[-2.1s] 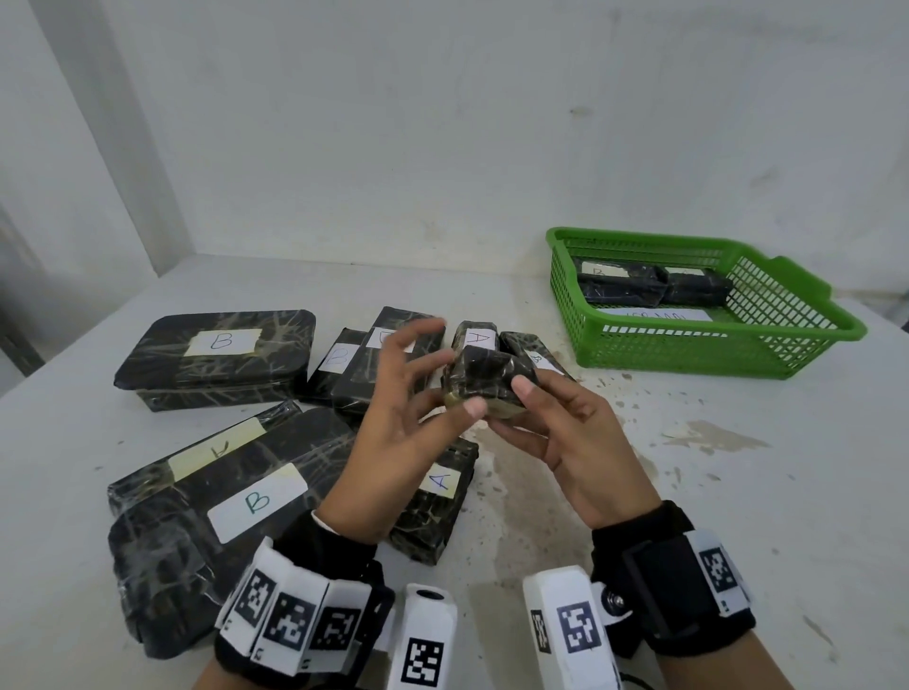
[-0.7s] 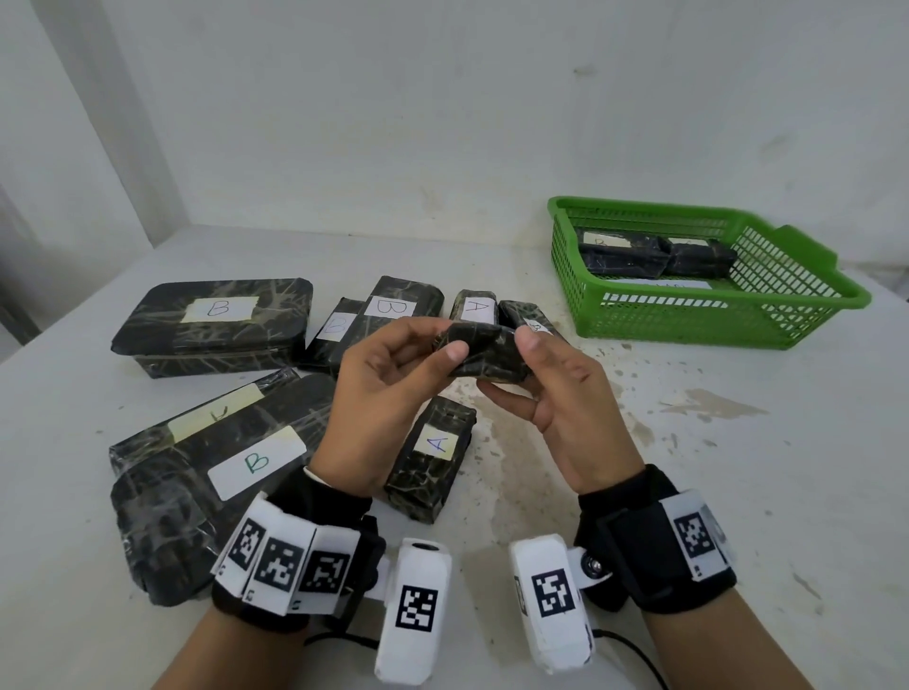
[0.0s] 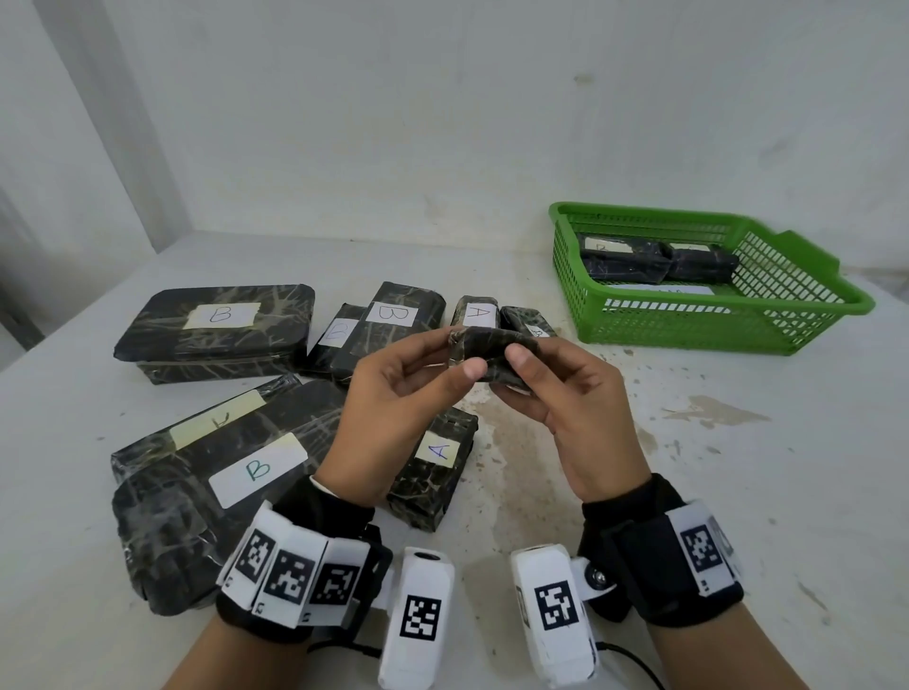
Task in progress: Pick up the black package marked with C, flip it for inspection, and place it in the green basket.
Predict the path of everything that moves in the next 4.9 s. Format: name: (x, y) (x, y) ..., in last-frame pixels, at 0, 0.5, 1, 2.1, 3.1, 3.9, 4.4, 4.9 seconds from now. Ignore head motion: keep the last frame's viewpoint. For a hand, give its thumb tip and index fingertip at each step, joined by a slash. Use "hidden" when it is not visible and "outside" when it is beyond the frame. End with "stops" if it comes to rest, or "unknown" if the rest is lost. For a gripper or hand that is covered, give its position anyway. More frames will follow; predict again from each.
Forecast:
small black package marked C: (491, 354) (489, 349) (475, 353) (482, 378) (498, 393) (481, 364) (477, 362) (474, 368)
left hand: (472, 368)/(473, 332) (465, 343)/(475, 316) (469, 359)/(463, 318) (466, 353)/(460, 375) (487, 375)/(471, 386) (468, 376)/(467, 362) (450, 353)/(454, 340) (453, 357)/(456, 349)
right hand: (519, 357)/(505, 346) (500, 373)/(507, 335) (500, 373)/(500, 322) (506, 364)/(504, 353) (504, 355)/(527, 392) (526, 340)/(498, 322) (497, 379)/(492, 325) (503, 365)/(488, 337)

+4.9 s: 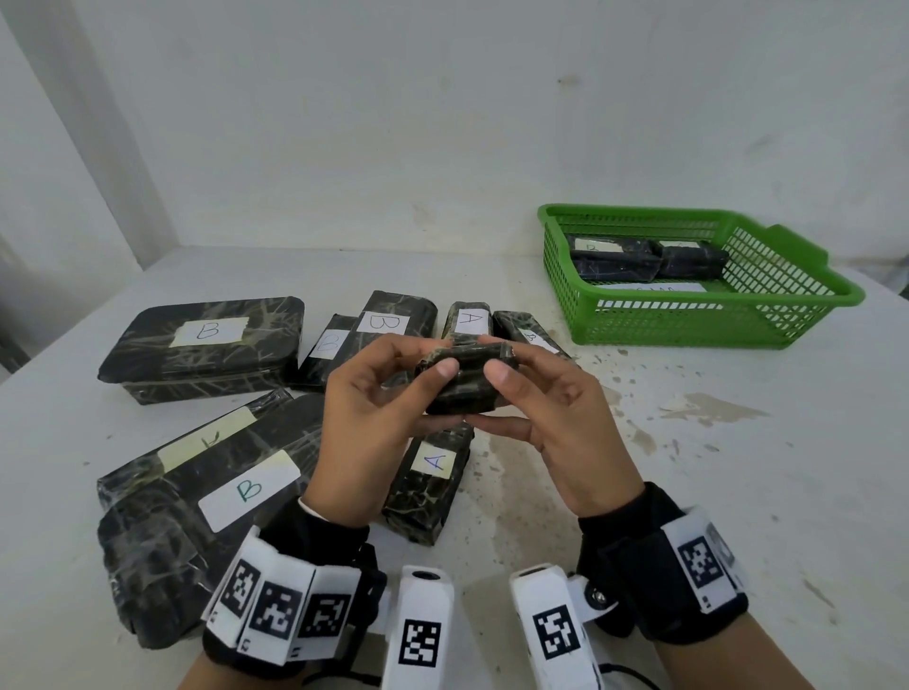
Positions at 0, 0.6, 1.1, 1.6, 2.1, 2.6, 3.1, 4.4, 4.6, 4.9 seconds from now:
small black package marked C: (466, 377) (471, 387) (477, 384) (479, 378) (474, 361) (478, 372) (481, 375) (479, 369) (476, 356) (476, 358)
left hand: (444, 367)/(447, 358) (462, 382)/(455, 374) (491, 401)/(467, 375) (477, 411)/(461, 356) (463, 360)/(451, 339) (463, 385)/(462, 347) (466, 365)/(463, 351) (461, 389)/(457, 338) (471, 398)/(450, 323) (465, 386)/(452, 338)
right hand: (495, 373)/(480, 344) (510, 363)/(490, 367) (509, 363)/(495, 373) (499, 371)/(496, 360) (512, 360)/(489, 337) (498, 359)/(476, 356) (508, 365)/(479, 357) (523, 343)/(476, 351) (512, 363)/(498, 331) (491, 368)/(513, 308)

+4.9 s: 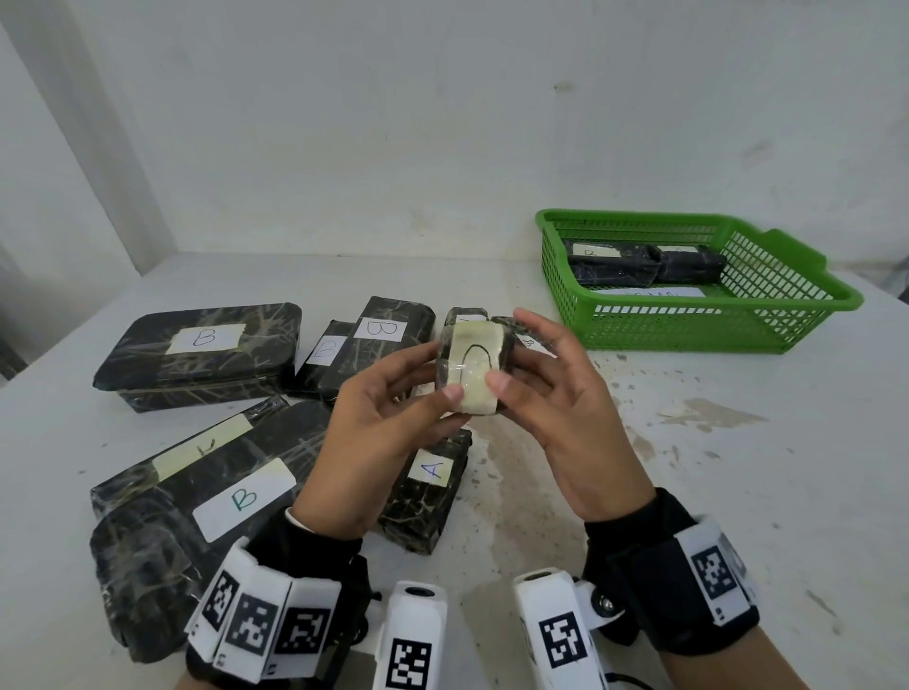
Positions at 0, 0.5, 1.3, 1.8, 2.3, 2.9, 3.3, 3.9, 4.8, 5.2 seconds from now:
small black package marked C: (473, 366) (472, 372) (477, 390) (474, 406) (468, 405) (509, 433) (486, 375) (588, 321) (602, 253) (581, 278)
left hand: (462, 393)/(449, 345) (452, 355)/(452, 351) (471, 393)/(467, 365) (462, 383)/(466, 394) (448, 370)/(457, 404) (499, 466)/(504, 361) (472, 408)/(460, 340) (588, 342)/(558, 310) (571, 287)/(547, 241) (574, 288)/(562, 238)
right hand: (487, 375)/(510, 315) (485, 393)/(493, 333) (512, 367)/(491, 366) (492, 380)/(486, 394) (479, 399)/(474, 384) (516, 359)/(473, 379) (525, 375)/(494, 347) (651, 297)/(600, 288) (619, 256)/(622, 254) (594, 269)/(602, 273)

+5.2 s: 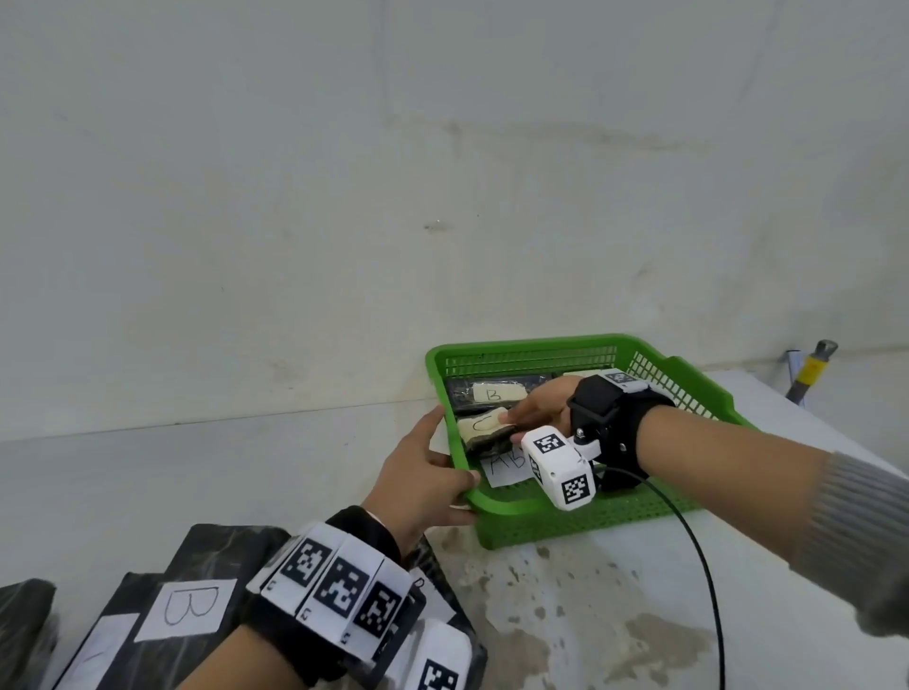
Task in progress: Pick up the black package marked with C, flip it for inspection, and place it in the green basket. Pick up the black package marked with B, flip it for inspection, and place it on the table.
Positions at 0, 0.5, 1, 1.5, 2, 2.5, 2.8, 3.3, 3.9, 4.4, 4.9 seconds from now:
small black package marked C: (486, 431) (486, 443) (490, 450) stops
rectangular black package with red B label: (192, 612) (192, 612) (192, 612) (192, 612) (192, 612) (186, 590) (236, 572) (403, 630) (382, 658) (374, 651) (374, 619)
left hand: (472, 481)/(453, 405) (476, 475)/(449, 408) (364, 493)/(370, 477) outside outside outside outside outside/(267, 665) outside/(280, 685) outside outside/(288, 673)
right hand: (498, 423)/(508, 425) (505, 431)/(511, 434) (506, 412)/(505, 418) (268, 583)/(284, 594) outside/(222, 685) outside/(229, 650) outside (520, 679)/(493, 582) (533, 664)/(463, 610) outside/(452, 633) outside/(457, 630)

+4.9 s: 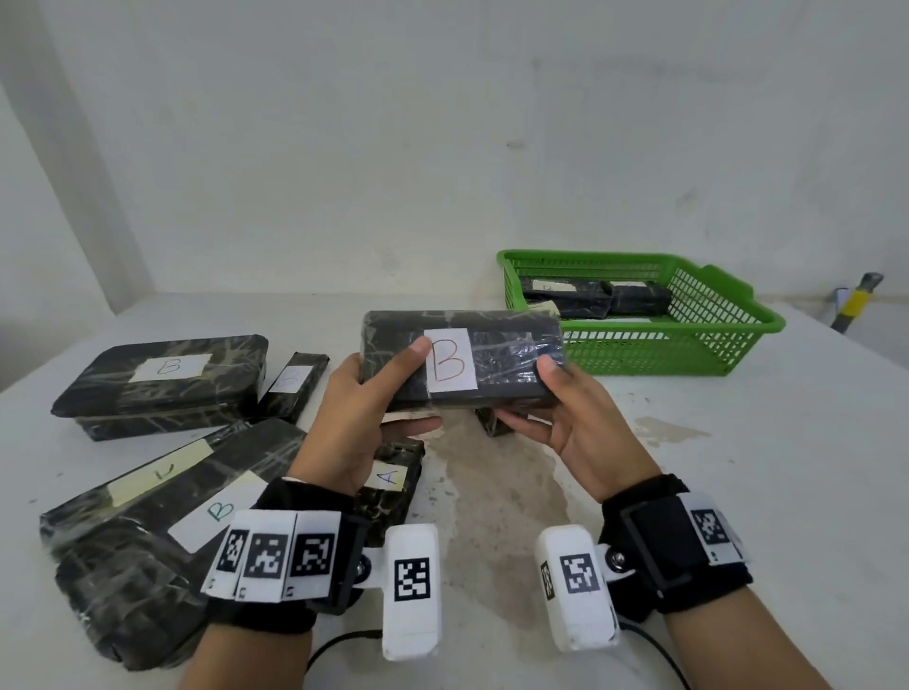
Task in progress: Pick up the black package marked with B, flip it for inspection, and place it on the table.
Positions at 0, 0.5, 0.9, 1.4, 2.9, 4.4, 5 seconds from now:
rectangular black package with red B label: (463, 359) (468, 344) (479, 353) (474, 353) (478, 363) (487, 376) (477, 374)
left hand: (422, 342)/(422, 346) (414, 346)/(415, 334) (448, 360)/(422, 336) (428, 355)/(419, 330) (411, 336)/(412, 342) (460, 364)/(424, 351) (458, 350)/(414, 348)
right hand: (549, 359)/(517, 350) (554, 351)/(523, 337) (537, 362)/(528, 339) (521, 376)/(527, 337) (614, 326)/(542, 308) (535, 364)/(547, 356) (540, 363)/(547, 355)

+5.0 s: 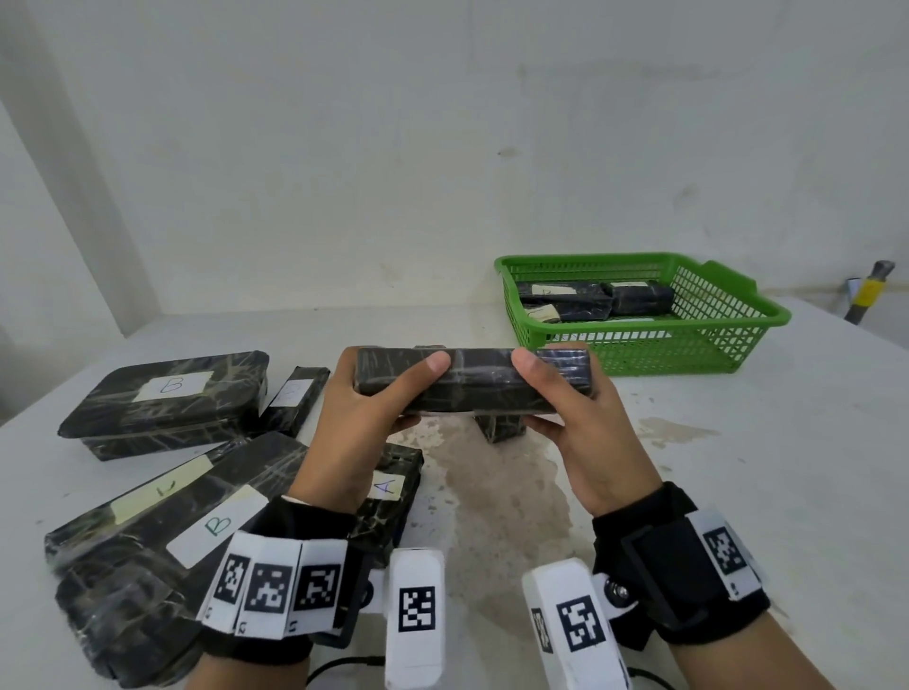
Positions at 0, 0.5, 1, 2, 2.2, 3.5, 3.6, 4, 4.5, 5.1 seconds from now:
rectangular black package with red B label: (473, 380) (456, 370) (462, 353) (468, 379) (475, 381) (468, 359) (466, 353) (471, 334) (482, 344) (476, 348)
left hand: (445, 354)/(406, 356) (391, 349)/(376, 319) (369, 329)/(394, 322) (390, 308)/(413, 344) (395, 334)/(416, 350) (417, 364)/(422, 352) (409, 358)/(413, 348) (422, 357)/(416, 342) (442, 363)/(422, 344) (455, 385)/(415, 347)
right hand: (528, 364)/(538, 357) (541, 340)/(517, 337) (541, 359)/(531, 329) (554, 343)/(511, 347) (578, 328)/(509, 342) (537, 355)/(526, 334) (533, 362)/(525, 327) (568, 336)/(548, 313) (524, 365)/(544, 319) (499, 378)/(540, 320)

